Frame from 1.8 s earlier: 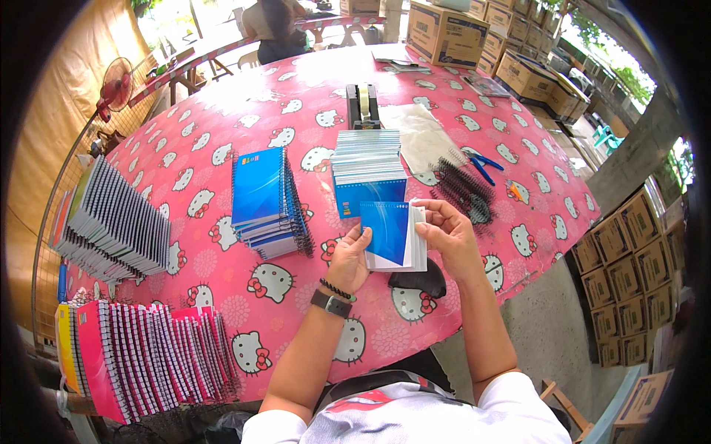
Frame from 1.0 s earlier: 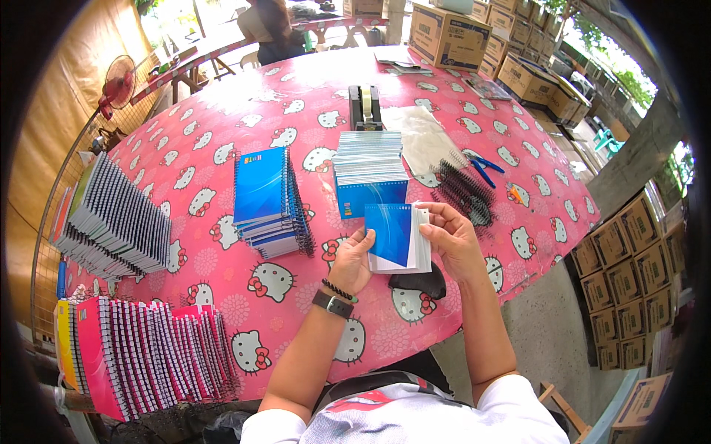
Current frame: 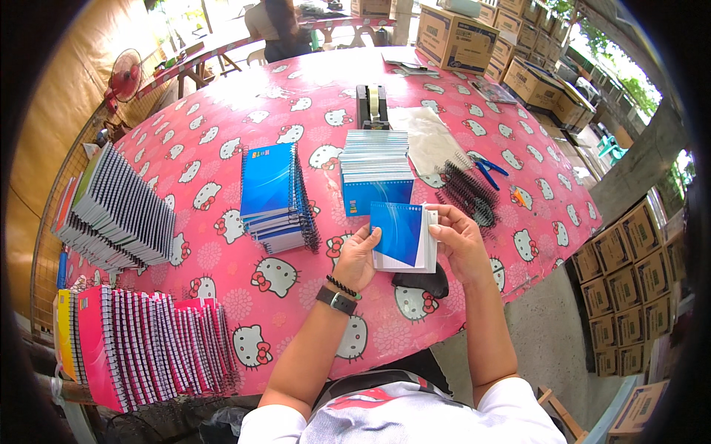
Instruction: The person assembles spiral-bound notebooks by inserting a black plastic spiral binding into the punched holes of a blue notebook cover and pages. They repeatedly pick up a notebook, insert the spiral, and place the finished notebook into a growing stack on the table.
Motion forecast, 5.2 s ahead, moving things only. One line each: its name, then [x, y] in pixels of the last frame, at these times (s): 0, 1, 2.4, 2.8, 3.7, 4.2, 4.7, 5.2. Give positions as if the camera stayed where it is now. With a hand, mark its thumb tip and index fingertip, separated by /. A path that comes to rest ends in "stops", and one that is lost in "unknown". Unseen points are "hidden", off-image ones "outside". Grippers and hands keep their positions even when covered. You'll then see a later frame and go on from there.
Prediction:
blue notebook: [397, 235] [394, 262] [328, 310] [334, 308] [331, 309] [332, 312] [333, 311] [333, 320]
blue notebook: [428, 239] [416, 212] [369, 208] stops
black spiral coil: hidden hidden [452, 225] [446, 224] [398, 299] [400, 304] [401, 311] [411, 327]
left hand: [377, 227]/[384, 219] [373, 266]/[367, 253] [323, 313]/[292, 286] [333, 314]/[348, 295] [349, 310]/[351, 300] [351, 312]/[353, 302] [352, 315]/[352, 304] [369, 326]/[368, 314]
right hand: [433, 227]/[424, 207] [444, 204]/[444, 192] [343, 293]/[344, 284] [435, 213]/[438, 208] [391, 303]/[383, 292] [389, 301]/[386, 298] [385, 312]/[375, 296] [410, 273]/[407, 257]

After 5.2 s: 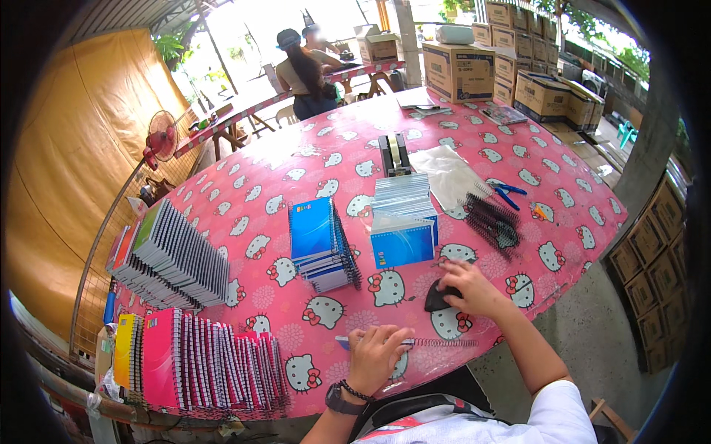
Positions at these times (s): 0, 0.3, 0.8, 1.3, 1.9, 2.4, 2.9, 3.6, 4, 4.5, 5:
blue notebook: [375, 344] [374, 344] [380, 356] [381, 347] [394, 342] [398, 346] [398, 343] [393, 339] [394, 344] [306, 222] [317, 227]
black rubber pad: [442, 296] [441, 312] [440, 311] [417, 336] [411, 320] [398, 331] [389, 320] [411, 302] stops
black spiral coil: [442, 342] [439, 339] [439, 355] [429, 357] [425, 342] [413, 347] [401, 340] [409, 330] [401, 326] [334, 221] [341, 223]
left hand: [408, 348]/[406, 337] [409, 347]/[406, 338] [407, 349]/[398, 334] [399, 352]/[387, 324] [389, 348]/[367, 326] [393, 348]/[373, 335] [394, 348]/[375, 332] [400, 334]/[387, 330] [397, 335]/[380, 324] [298, 244]/[281, 236] [345, 285]/[318, 268]
right hand: [443, 298]/[439, 284] [453, 321]/[454, 298] [436, 340]/[431, 306] [418, 345]/[413, 330] [414, 339]/[404, 326] [399, 338]/[389, 331] [386, 333]/[388, 311] [390, 340]/[391, 322] [387, 335]/[393, 321] [399, 242]/[406, 209] [422, 235]/[421, 227]

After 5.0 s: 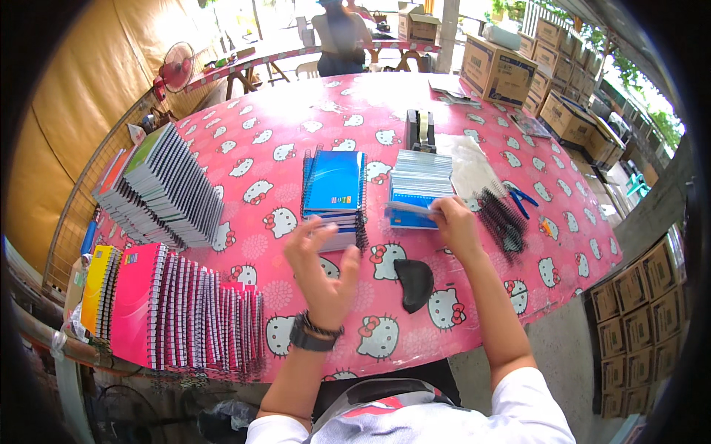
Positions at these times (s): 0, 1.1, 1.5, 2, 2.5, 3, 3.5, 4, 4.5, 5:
blue notebook: [413, 211] [378, 325] [364, 325] [365, 320] [362, 320] [363, 323] [360, 327] [365, 330] [365, 335] [373, 333]
black rubber pad: [414, 284] [414, 284] [414, 284] [414, 284] [414, 284] [414, 284] [410, 283] [420, 296] [410, 311] [397, 313]
black spiral coil: hidden hidden hidden [494, 237] [435, 312] [430, 321] [429, 324] [430, 340] [419, 348] [405, 344]
black spiral coil: hidden hidden hidden [479, 236] [444, 259] stops
left hand: [354, 251]/[331, 226] [373, 323]/[377, 301] [375, 328]/[390, 314] [382, 323]/[391, 311] [383, 322]/[391, 311] [383, 325]/[392, 313] [403, 337]/[401, 325] [396, 338]/[390, 328] [385, 345]/[378, 328] [372, 339]/[347, 308]
right hand: [434, 217]/[435, 208] [389, 309]/[385, 299] [484, 234]/[489, 230] [483, 243]/[484, 224] [423, 319]/[419, 309] [419, 326]/[411, 314] [419, 303]/[407, 273] [430, 326]/[415, 291] [420, 338]/[409, 316] [404, 334]/[394, 313]

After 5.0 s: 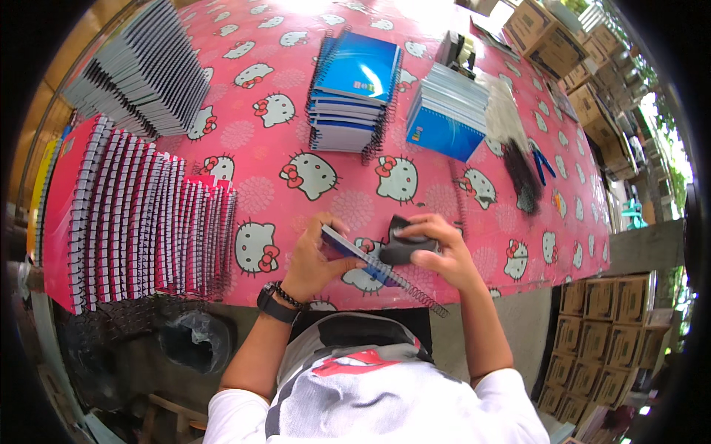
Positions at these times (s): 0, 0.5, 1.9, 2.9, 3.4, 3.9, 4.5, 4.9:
blue notebook: [360, 258] [361, 255] [385, 255] [385, 62] [340, 62] [351, 62] stops
black rubber pad: [407, 243] [393, 249] [424, 213] stops
black spiral coil: [402, 282] [393, 274] [409, 256] [420, 71] [370, 60] [380, 64] [386, 63] [386, 63]
left hand: [362, 267]/[341, 223] [365, 264]/[344, 232] [389, 258]/[379, 245] [360, 57]/[330, 30] [314, 61]/[308, 49] [340, 91]/[347, 70] [443, 165]/[421, 116] [423, 144]/[407, 108]
right hand: [408, 271]/[396, 241] [397, 261]/[384, 238] [382, 265]/[403, 242] [417, 18]/[422, 18] [354, 71]/[377, 37] [454, 129]/[459, 119] [462, 140]/[473, 134] [466, 147]/[475, 141]

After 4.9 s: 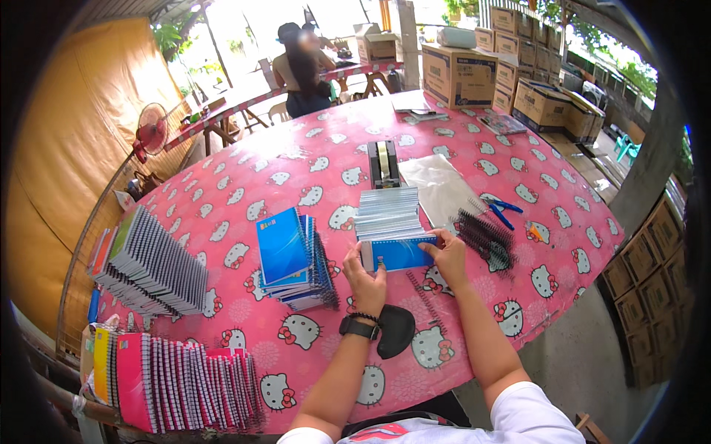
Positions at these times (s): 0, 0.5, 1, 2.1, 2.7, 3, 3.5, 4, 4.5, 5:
blue notebook: [400, 253] [395, 258] [393, 257] [396, 258] [396, 258] [395, 258] [395, 261] [411, 274] [347, 382] [346, 374]
black spiral coil: [425, 300] [425, 300] [425, 300] [425, 300] [425, 300] [425, 300] [425, 300] [425, 300] [425, 300] [420, 285]
left hand: [382, 265]/[356, 244] [389, 275]/[385, 256] [383, 269]/[360, 240] [384, 272]/[372, 244] [384, 271]/[373, 244] [384, 270]/[373, 244] [389, 269]/[355, 242] [394, 282]/[376, 265] [341, 386]/[325, 371] [357, 374]/[368, 359]
right hand: [420, 247]/[427, 237] [419, 259]/[421, 249] [417, 246]/[420, 239] [419, 244]/[427, 246] [421, 243]/[429, 245] [422, 242]/[430, 241] [417, 252]/[418, 243] [434, 270]/[438, 256] [371, 368]/[373, 358] [418, 284]/[420, 273]

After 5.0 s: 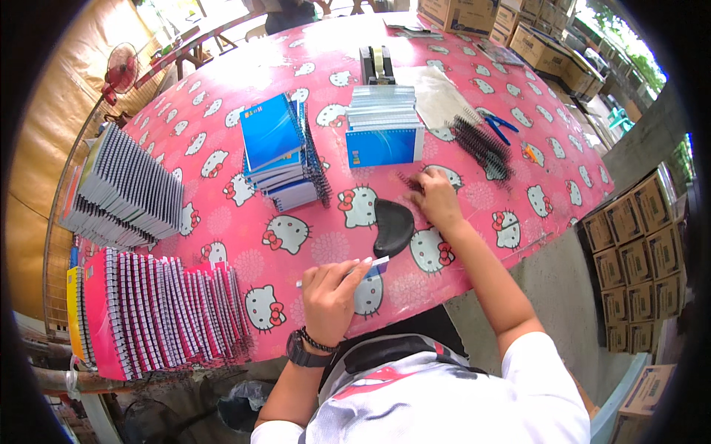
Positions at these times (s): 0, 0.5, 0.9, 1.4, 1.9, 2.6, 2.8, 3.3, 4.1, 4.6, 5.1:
blue notebook: [347, 273] [346, 277] [346, 279] [348, 280] [348, 281] [347, 280] [348, 280] [348, 279] [349, 283] [347, 283] [342, 289]
black spiral coil: [416, 186] [417, 255] [416, 259] [415, 263] [417, 265] [417, 262] [420, 265] [437, 267] [416, 267] [416, 275] [416, 295]
left hand: [353, 279]/[367, 259] [362, 279]/[366, 267] [363, 282]/[365, 271] [364, 281]/[367, 271] [365, 282]/[368, 272] [364, 284]/[368, 274] [364, 283]/[368, 273] [364, 279]/[367, 270] [372, 286]/[367, 276] [373, 284]/[366, 273] [396, 298]/[384, 283]
right hand: [413, 185]/[416, 174] [408, 266]/[398, 254] [407, 266]/[400, 257] [402, 273]/[396, 264] [403, 276]/[402, 271] [402, 273]/[394, 265] [403, 275]/[395, 266] [412, 273]/[408, 258] [401, 277]/[394, 264] [399, 286]/[387, 263] [397, 254]/[385, 217]

